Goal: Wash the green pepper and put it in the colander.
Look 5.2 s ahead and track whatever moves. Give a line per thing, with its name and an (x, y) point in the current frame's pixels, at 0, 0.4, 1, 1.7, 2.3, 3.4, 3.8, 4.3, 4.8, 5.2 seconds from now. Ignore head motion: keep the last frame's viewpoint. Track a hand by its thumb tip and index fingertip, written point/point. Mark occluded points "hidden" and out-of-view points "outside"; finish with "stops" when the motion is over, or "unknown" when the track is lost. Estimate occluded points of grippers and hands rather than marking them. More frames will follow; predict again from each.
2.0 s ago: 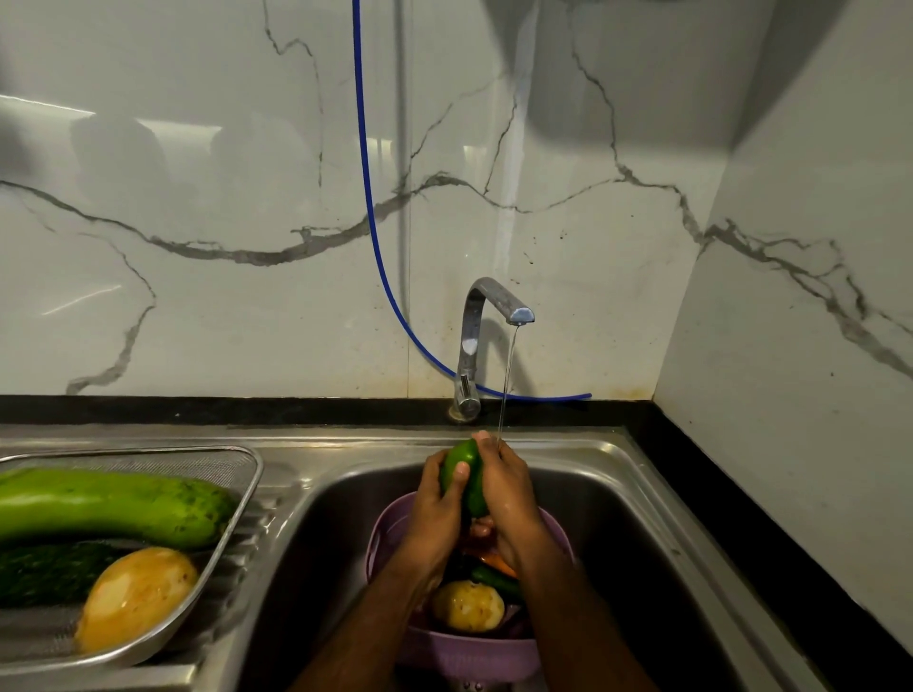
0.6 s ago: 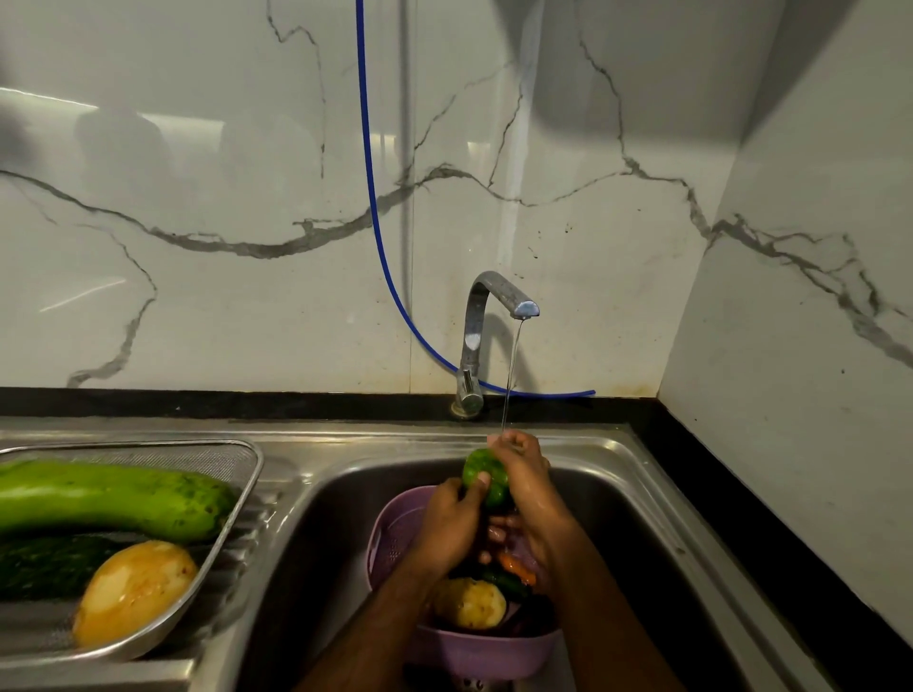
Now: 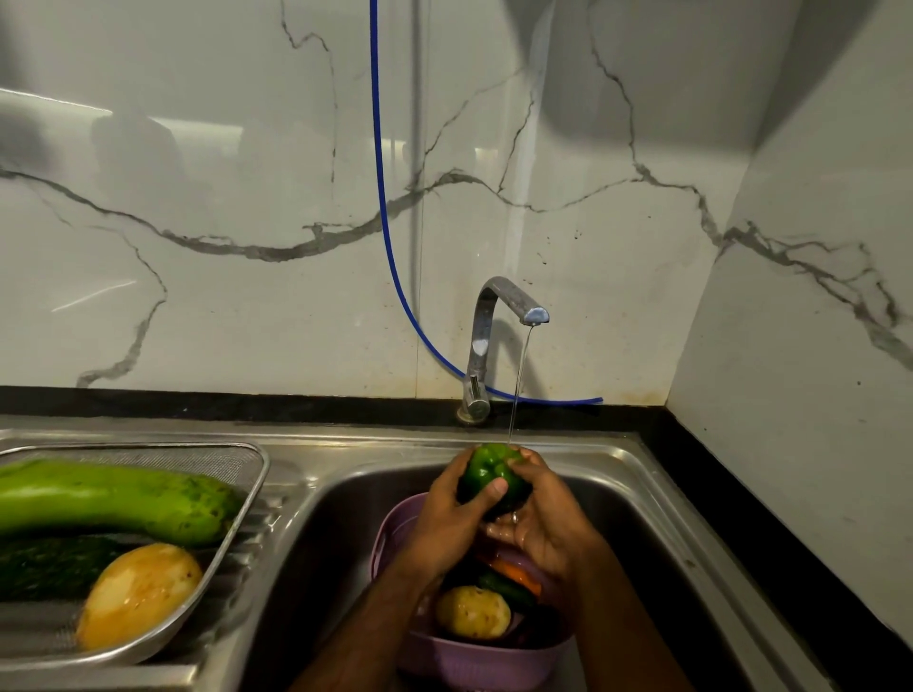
left hand: (504, 485)/(491, 449) (496, 478)/(488, 446) (497, 472)/(496, 463) (443, 443)/(493, 486) (479, 463)/(489, 483) (480, 477)/(485, 474) (509, 480)/(505, 473) (492, 468)/(506, 482) (486, 459)/(506, 480) (477, 460)/(494, 477)
right hand: (503, 465)/(491, 454) (502, 460)/(487, 449) (503, 457)/(490, 465) (490, 452)/(478, 445) (513, 450)/(494, 449) (511, 471)/(503, 457) (530, 443)/(507, 478) (502, 459)/(502, 444) (506, 460)/(504, 468) (496, 468)/(491, 471)

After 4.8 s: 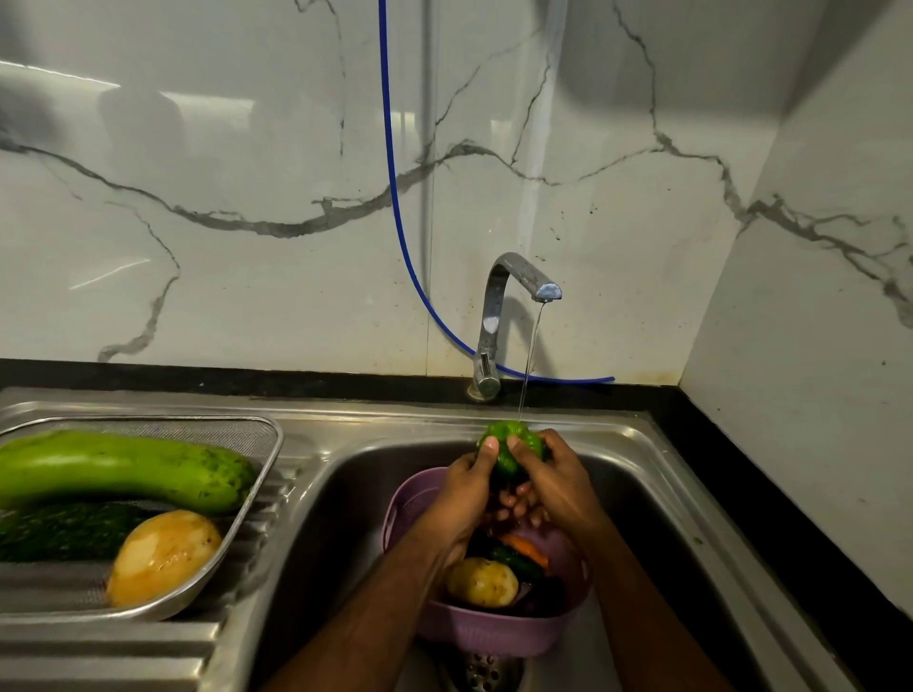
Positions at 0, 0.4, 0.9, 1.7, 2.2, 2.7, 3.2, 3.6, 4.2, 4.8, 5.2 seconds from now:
green bell pepper: (509, 451) (502, 450) (503, 457) (509, 465) (508, 448) (503, 446) (497, 457) (503, 457) (500, 456) (507, 450) (501, 469)
left hand: (496, 436)/(516, 457) (487, 437)/(503, 453) (522, 475)/(488, 418) (516, 497)/(504, 435) (497, 475)/(485, 474) (504, 453)/(490, 426) (491, 487)/(489, 425) (520, 486)/(505, 436) (509, 484)/(499, 435) (486, 438)/(511, 457) (480, 438)/(525, 510)
right hand: (515, 437)/(513, 445) (506, 445)/(501, 448) (523, 423)/(521, 443) (528, 422)/(518, 425) (526, 420)/(521, 417) (511, 427)/(513, 413) (506, 431)/(504, 423) (515, 432)/(506, 428) (514, 434)/(500, 432) (518, 414)/(507, 407) (530, 416)/(508, 438)

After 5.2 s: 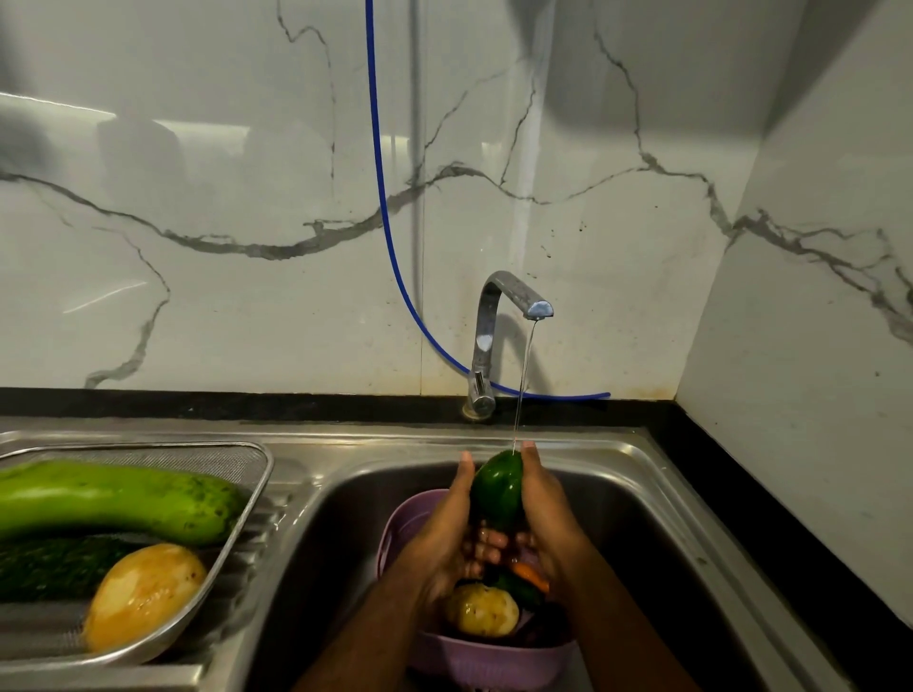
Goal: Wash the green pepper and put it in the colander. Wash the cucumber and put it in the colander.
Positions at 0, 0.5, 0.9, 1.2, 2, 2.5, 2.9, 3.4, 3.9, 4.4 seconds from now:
green bell pepper: (498, 491) (496, 491) (509, 481) (515, 475) (514, 483) (448, 483) (170, 458) (8, 566) (14, 593) (14, 593)
left hand: (476, 459)/(523, 533) (485, 465)/(502, 504) (524, 477)/(509, 472) (517, 511)/(504, 454) (502, 523)/(509, 492) (385, 475)/(373, 485) (57, 505)/(21, 529) outside (289, 440)/(275, 454) (452, 528)/(446, 542)
right hand: (526, 434)/(504, 458) (509, 451)/(493, 449) (530, 444)/(521, 447) (542, 462)/(526, 441) (497, 491)/(528, 448) (405, 517)/(451, 469) (65, 528)/(171, 431) outside/(26, 519) (367, 488)/(345, 494) (493, 560)/(507, 573)

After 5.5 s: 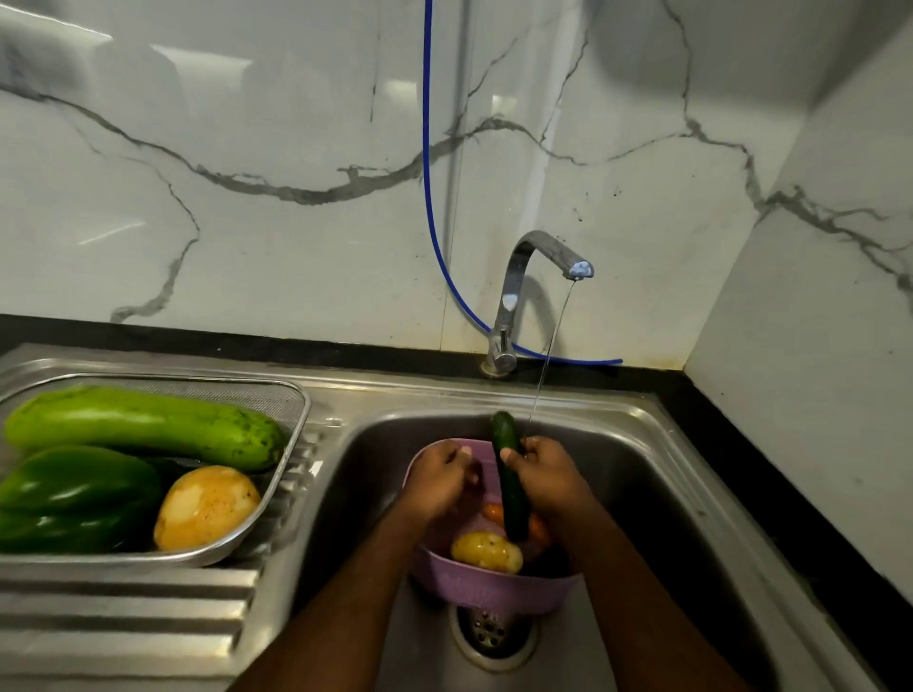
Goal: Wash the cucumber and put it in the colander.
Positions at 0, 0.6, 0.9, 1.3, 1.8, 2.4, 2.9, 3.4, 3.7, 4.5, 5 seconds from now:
small dark green cucumber: (509, 475) (542, 435) (536, 429) (541, 423) (531, 426) (518, 441) (511, 439) (519, 433) (515, 442) (511, 428) (529, 442)
left hand: (465, 450)/(474, 471) (518, 451)/(526, 455) (508, 428)/(536, 456) (524, 446)/(537, 454) (504, 464)/(493, 451) (495, 439)/(512, 470) (508, 475)/(503, 444) (503, 459)/(500, 457) (493, 426)/(516, 473) (504, 445)/(503, 429) (497, 424)/(521, 456)
right hand: (500, 453)/(505, 459) (552, 417)/(540, 424) (510, 431)/(512, 422) (522, 409)/(514, 417) (515, 411)/(519, 404) (503, 423)/(500, 418) (530, 386)/(512, 399) (541, 389)/(526, 389) (553, 385)/(534, 386) (537, 402)/(528, 394) (562, 395)/(552, 394)

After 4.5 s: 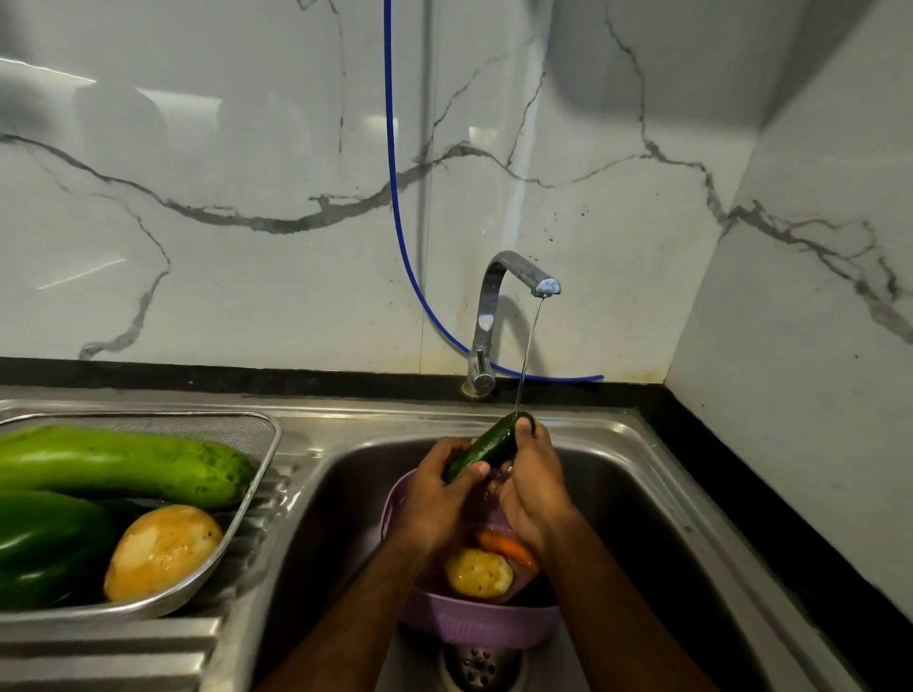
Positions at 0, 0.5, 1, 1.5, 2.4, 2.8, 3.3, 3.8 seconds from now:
small dark green cucumber: (488, 449) (508, 464) (536, 447) (534, 438) (504, 444) (537, 440) (551, 444) (540, 436)
left hand: (484, 468)/(483, 451) (477, 447)/(503, 478) (503, 479)/(511, 457) (484, 440)/(507, 483) (479, 489)/(476, 467) (489, 465)/(488, 445) (491, 460)/(498, 453) (484, 459)/(500, 461)
right hand: (516, 422)/(508, 414) (541, 413)/(532, 414) (582, 411)/(575, 404) (506, 439)/(516, 425) (483, 424)/(484, 427) (507, 426)/(514, 434) (527, 424)/(534, 436) (518, 424)/(526, 427)

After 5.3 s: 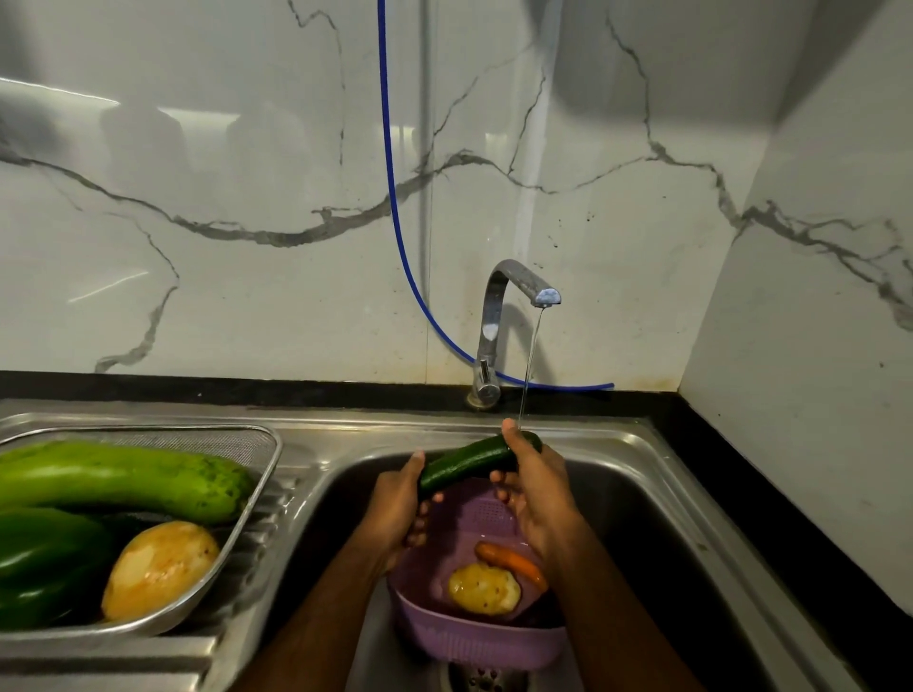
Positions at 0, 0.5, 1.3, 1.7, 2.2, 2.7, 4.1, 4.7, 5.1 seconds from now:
small dark green cucumber: (475, 461) (489, 484) (502, 461) (515, 462) (535, 470) (534, 453) (478, 474) (535, 466) (543, 468)
left hand: (419, 453)/(439, 493) (451, 487)/(465, 525) (474, 450)/(491, 522) (482, 468)/(504, 499) (484, 476)/(499, 496) (488, 482)/(484, 467) (463, 511)/(447, 479) (496, 487)/(503, 473) (486, 464)/(507, 491)
right hand: (502, 424)/(499, 440) (493, 428)/(503, 435) (487, 437)/(483, 440) (500, 438)/(502, 444) (529, 428)/(546, 432) (526, 432)/(539, 437) (511, 441)/(509, 448) (578, 436)/(578, 441) (576, 433)/(578, 442)

